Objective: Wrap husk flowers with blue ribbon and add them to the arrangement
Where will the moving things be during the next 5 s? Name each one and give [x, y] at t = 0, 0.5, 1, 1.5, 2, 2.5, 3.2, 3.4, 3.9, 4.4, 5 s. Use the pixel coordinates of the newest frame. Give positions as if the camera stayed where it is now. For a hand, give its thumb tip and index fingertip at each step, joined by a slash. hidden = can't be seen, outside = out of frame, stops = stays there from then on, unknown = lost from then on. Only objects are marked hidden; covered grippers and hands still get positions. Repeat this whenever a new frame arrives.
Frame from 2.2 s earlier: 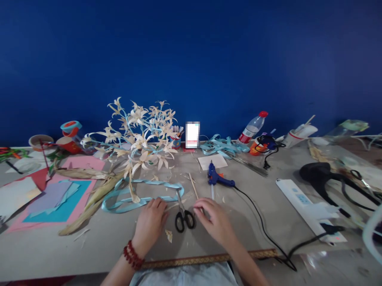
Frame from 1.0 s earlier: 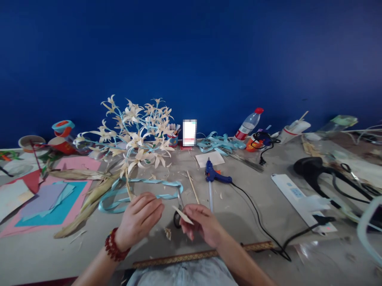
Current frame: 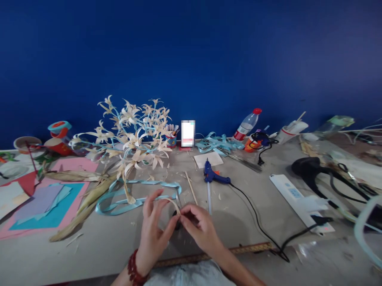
black-handled scissors: [178, 218] [178, 218] [178, 212] [182, 216] [192, 217] [185, 221] [187, 221] [188, 221] [191, 226] stops
pale corn husk strip: [171, 201] [171, 200] [155, 195] [159, 197] [164, 195] [166, 194] [168, 192] [168, 191] [171, 194] [167, 190] [175, 191]
left hand: [173, 214]/[173, 203] [157, 206]/[159, 200] [161, 206]/[162, 208] [166, 205]/[166, 208] [168, 197]/[168, 202] [171, 195]/[171, 202] [172, 196]/[173, 202] [174, 196]/[173, 202] [178, 203]/[178, 209] [178, 204]/[176, 210] [180, 206]/[177, 210]
right hand: [182, 216]/[180, 217] [178, 215]/[179, 218] [179, 224]/[183, 222] [194, 223]/[191, 218] [190, 222]/[197, 221] [183, 230]/[189, 227] [185, 229]/[193, 228] [185, 228]/[194, 229] [189, 233]/[198, 231] stops

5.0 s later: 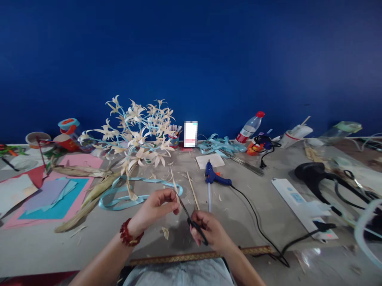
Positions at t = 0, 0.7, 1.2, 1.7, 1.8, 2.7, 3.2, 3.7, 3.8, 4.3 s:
black-handled scissors: [191, 220] [194, 216] [192, 201] [197, 194] [197, 195] [186, 217] stops
pale corn husk strip: [175, 189] [177, 206] [179, 209] [180, 200] [180, 201] [172, 196] stops
left hand: [180, 203]/[177, 207] [178, 207]/[176, 211] [177, 207]/[177, 209] [181, 201]/[180, 205] [181, 201]/[180, 205] [175, 197]/[173, 202] stops
right hand: [188, 230]/[196, 228] [188, 223]/[199, 223] [181, 212]/[188, 202] [184, 202]/[189, 198] [182, 202]/[188, 198] [180, 227]/[189, 224] [182, 227]/[192, 226] stops

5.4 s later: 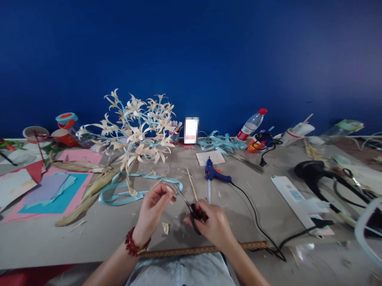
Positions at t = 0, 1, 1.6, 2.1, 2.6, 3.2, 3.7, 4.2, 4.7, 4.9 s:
black-handled scissors: [192, 211] [180, 215] [181, 220] stops
pale corn husk strip: [170, 191] [163, 191] [173, 197] [175, 197] [167, 196] hidden hidden hidden hidden [180, 198]
left hand: [172, 191]/[172, 198] [165, 191]/[163, 197] [171, 201]/[172, 189] [172, 201]/[178, 200] [166, 195]/[170, 190] [170, 196]/[173, 194] [168, 195]/[172, 193] [168, 197]/[173, 196] [173, 200]/[179, 196] [175, 202]/[182, 204]
right hand: [187, 217]/[196, 216] [186, 220]/[184, 214] [178, 198]/[181, 205] [181, 199]/[178, 201] [183, 201]/[183, 205] [185, 199]/[185, 204] [189, 199]/[189, 205] [187, 201]/[186, 207] [188, 199]/[188, 206] [185, 201]/[183, 203]

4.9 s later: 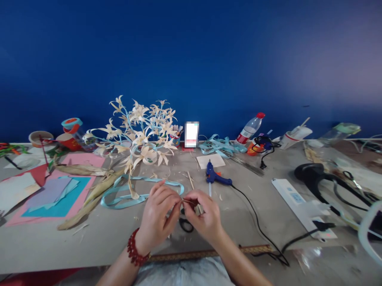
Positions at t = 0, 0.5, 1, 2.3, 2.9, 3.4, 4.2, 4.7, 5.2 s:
left hand: [178, 204]/[185, 205] [175, 204]/[182, 207] [172, 203]/[177, 207] [171, 203]/[175, 207] [172, 203]/[177, 206] [175, 203]/[180, 204] stops
right hand: [187, 202]/[185, 205] [194, 197]/[191, 197] [195, 193]/[193, 197] [199, 189]/[195, 188] [193, 196]/[189, 191] [183, 203]/[181, 206] [191, 198]/[188, 201] [184, 200]/[182, 204] [188, 198]/[186, 201]

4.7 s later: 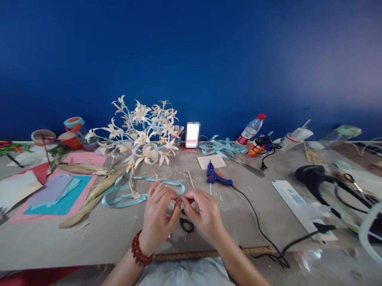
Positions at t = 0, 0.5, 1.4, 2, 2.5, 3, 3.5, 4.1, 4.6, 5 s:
black-handled scissors: [186, 222] [186, 222] [186, 222] [186, 222] [183, 218] [191, 211] [187, 217] [186, 216] [186, 215] [188, 211]
pale corn husk strip: [181, 198] [182, 197] [181, 198] [180, 199] [172, 193] [166, 190] [172, 190] stops
left hand: [178, 201]/[182, 202] [177, 201]/[182, 203] [172, 202]/[181, 198] [177, 202]/[177, 204] [171, 194]/[171, 198] [164, 194]/[164, 195] [170, 196]/[172, 199] stops
right hand: [184, 200]/[182, 203] [189, 198]/[187, 201] [185, 197]/[184, 197] [188, 196]/[185, 194] [192, 223]/[189, 217] [194, 217]/[198, 215] [188, 228]/[189, 230] [182, 227]/[190, 231] [183, 225]/[189, 230] [187, 220]/[192, 227]

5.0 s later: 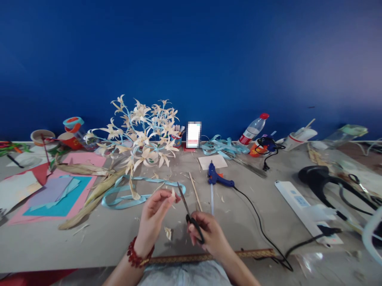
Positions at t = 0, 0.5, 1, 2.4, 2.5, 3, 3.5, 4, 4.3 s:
black-handled scissors: [189, 216] [205, 203] [199, 198] [193, 214] [193, 214] [193, 214] [196, 213] [200, 211] [187, 219]
pale corn husk strip: [173, 194] [180, 208] [180, 205] [173, 203] [173, 202] [172, 202] [173, 203] [172, 202] [169, 195]
left hand: [172, 197]/[175, 200] [178, 205]/[176, 208] [179, 204]/[179, 206] [175, 205]/[173, 205] [175, 205]/[173, 205] [175, 204]/[174, 205] [175, 204]/[174, 204] [174, 204]/[172, 204] [168, 195]/[168, 198]
right hand: [188, 224]/[193, 231] [192, 216]/[194, 199] [183, 209]/[191, 202] [194, 225]/[200, 220] [194, 225]/[199, 219] [194, 224]/[200, 221] [194, 226]/[204, 221] [194, 221]/[204, 219] [185, 231]/[190, 232]

